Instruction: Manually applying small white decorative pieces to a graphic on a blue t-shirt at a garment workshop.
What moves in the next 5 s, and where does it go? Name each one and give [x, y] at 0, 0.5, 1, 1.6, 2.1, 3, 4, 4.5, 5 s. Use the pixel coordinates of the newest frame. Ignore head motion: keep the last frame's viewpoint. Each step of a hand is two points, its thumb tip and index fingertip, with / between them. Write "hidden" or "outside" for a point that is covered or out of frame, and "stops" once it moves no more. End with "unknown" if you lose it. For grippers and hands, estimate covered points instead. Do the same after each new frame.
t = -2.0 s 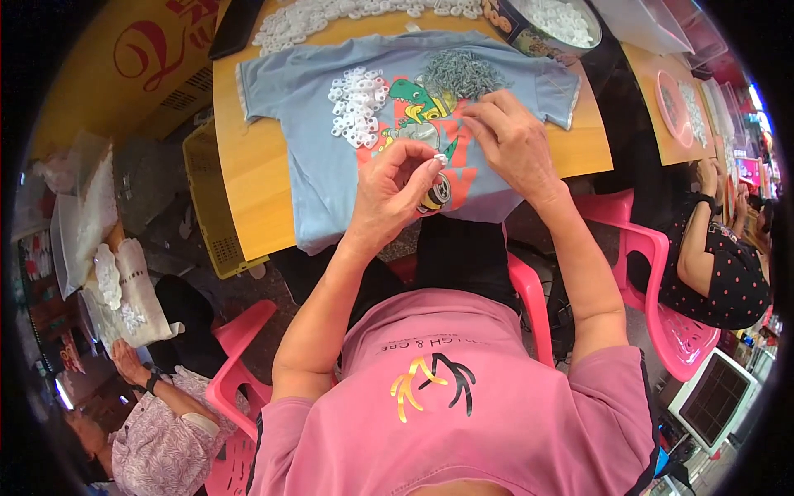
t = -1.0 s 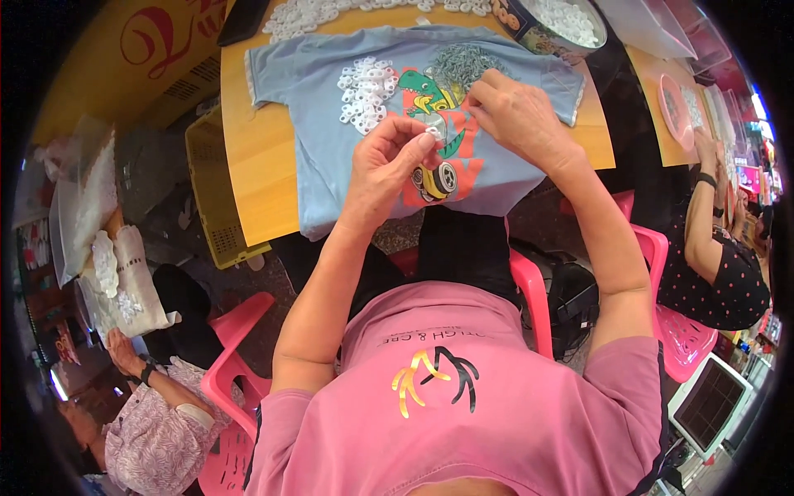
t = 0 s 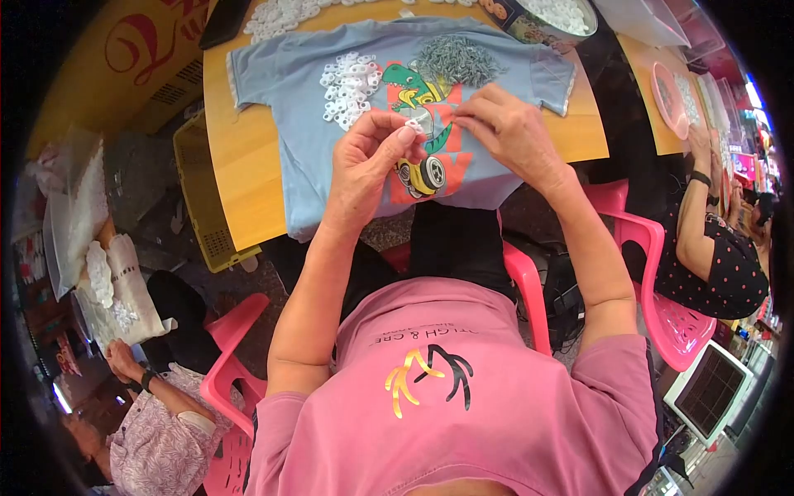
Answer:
small white plastic ring piece: [413, 125] [414, 126] [415, 126] [416, 126] [418, 123] [418, 122] [415, 121] [413, 123] [424, 138]
small grey metal pin: [447, 117] [447, 121] [447, 125] [433, 100] [423, 117] [422, 119] [421, 119] hidden hidden
right hand: [468, 118]/[468, 112] [459, 122]/[461, 114] [467, 128]/[463, 120] [455, 113]/[445, 92] [434, 121]/[423, 114] [431, 124]/[425, 115] [437, 119]/[430, 108] [428, 129]/[434, 126] [441, 129]/[445, 127]

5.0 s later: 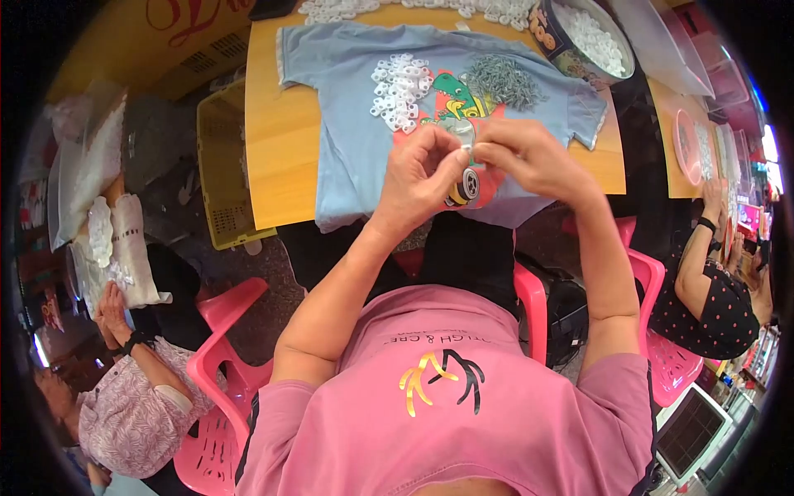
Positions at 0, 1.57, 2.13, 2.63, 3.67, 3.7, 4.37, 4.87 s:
small white plastic ring piece: [466, 149] [463, 143] [462, 143] [458, 142] [442, 126] stops
left hand: [462, 149]/[458, 150] [459, 149]/[458, 146] [458, 147]/[458, 145] [453, 145]/[453, 145] [437, 129]/[439, 119] [437, 130]/[440, 119] [446, 127]/[445, 125] [446, 127]/[446, 123]
right hand: [485, 143]/[487, 142] [357, 25]/[355, 21] [354, 23]/[352, 21] [362, 18]/[357, 14] [474, 108]/[459, 93] [473, 109]/[459, 93] [477, 114]/[461, 103] [473, 119]/[461, 101]

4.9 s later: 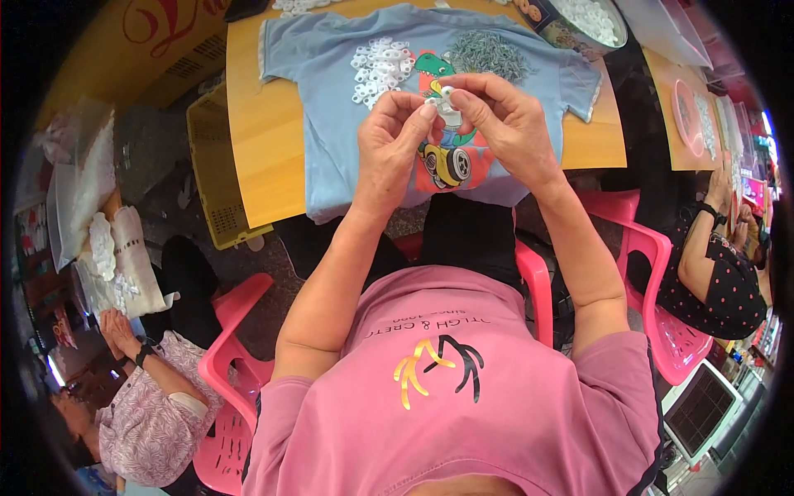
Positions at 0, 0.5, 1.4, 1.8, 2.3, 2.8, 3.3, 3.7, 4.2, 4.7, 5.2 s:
small white plastic ring piece: [431, 103] [428, 100] [428, 99] [427, 98] [425, 96] [451, 94] [421, 136] [405, 138] [216, 118] hidden hidden
small white plastic cap piece: [448, 93] [447, 87] [446, 87] [434, 93] [427, 94] [453, 90] [422, 131] [405, 135] [216, 118] hidden hidden
small white plastic ring piece: hidden hidden hidden hidden hidden hidden hidden hidden hidden [383, 111] [407, 97]
right hand: [458, 98]/[444, 81] [456, 90]/[446, 75] [452, 92]/[443, 78] [442, 98]/[435, 84] [436, 96]/[430, 84] [465, 88]/[460, 53] [441, 132]/[454, 58] [423, 140]/[447, 61] [461, 110]/[450, 86] [401, 112]/[412, 104] [421, 102]/[431, 93]

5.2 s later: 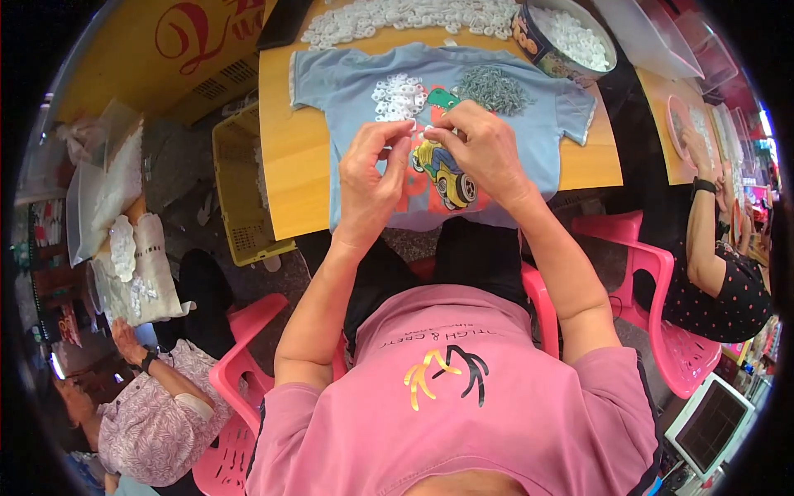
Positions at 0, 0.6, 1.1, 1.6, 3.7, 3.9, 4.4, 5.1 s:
small white plastic ring piece: [421, 128] [436, 132] [437, 135] [455, 139] [464, 148] stops
small grey metal pin: hidden hidden hidden hidden [531, 101] [498, 122] [466, 133] [463, 138]
left hand: [407, 141]/[409, 126] [430, 141]/[429, 136] [433, 140]/[430, 140] [449, 151]/[446, 148] [460, 151]/[459, 148] stops
right hand: [433, 132]/[441, 125] [445, 129]/[437, 137] [446, 145]/[442, 147] [463, 147]/[457, 137] [539, 106]/[533, 97] [508, 125]/[499, 118] [475, 135]/[470, 138] [467, 138]/[466, 139]

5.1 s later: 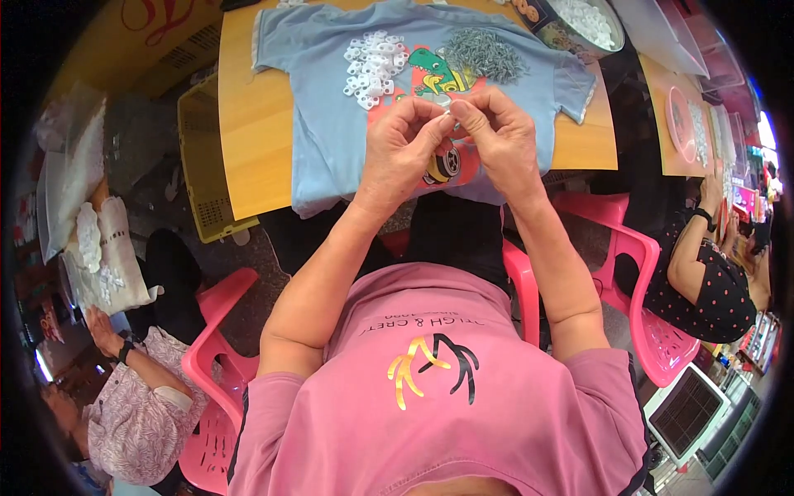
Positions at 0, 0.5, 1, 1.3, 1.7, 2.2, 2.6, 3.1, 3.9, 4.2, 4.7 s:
small white plastic cap piece: [441, 1] [441, 1] [441, 1] [441, 1] [441, 1] [441, 1] outside [457, 84] [455, 96] [452, 104] [452, 105]
right hand: [453, 106]/[451, 106] [475, 100]/[469, 103] [463, 115]/[468, 112] [455, 116]/[463, 112] [468, 58]/[470, 56] outside outside/[450, 0] [472, 86]/[458, 76] [468, 103]/[459, 87] [466, 109]/[459, 94] [465, 114]/[459, 97]

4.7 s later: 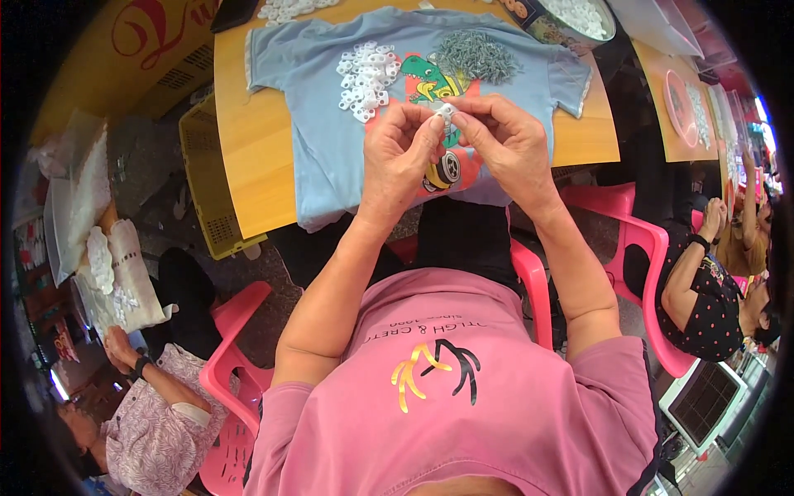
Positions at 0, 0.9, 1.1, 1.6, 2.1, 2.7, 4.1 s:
small white plastic ring piece: [442, 114] [443, 112] [443, 112] [443, 111] [449, 117] [400, 151] hidden
small white plastic cap piece: [447, 110] [448, 106] [444, 108] [443, 109] [449, 113] [400, 150] hidden
left hand: [440, 119]/[438, 119] [440, 115]/[436, 119] [439, 116]/[436, 119] [440, 117]/[438, 120] [438, 119]/[457, 97] [398, 171]/[441, 151] [378, 125]/[385, 119]
right hand: [460, 119]/[453, 102] [459, 116]/[455, 101] [456, 116]/[451, 103] [453, 117]/[450, 104] [468, 119]/[469, 68] [423, 156]/[436, 77] [428, 127]/[430, 117]

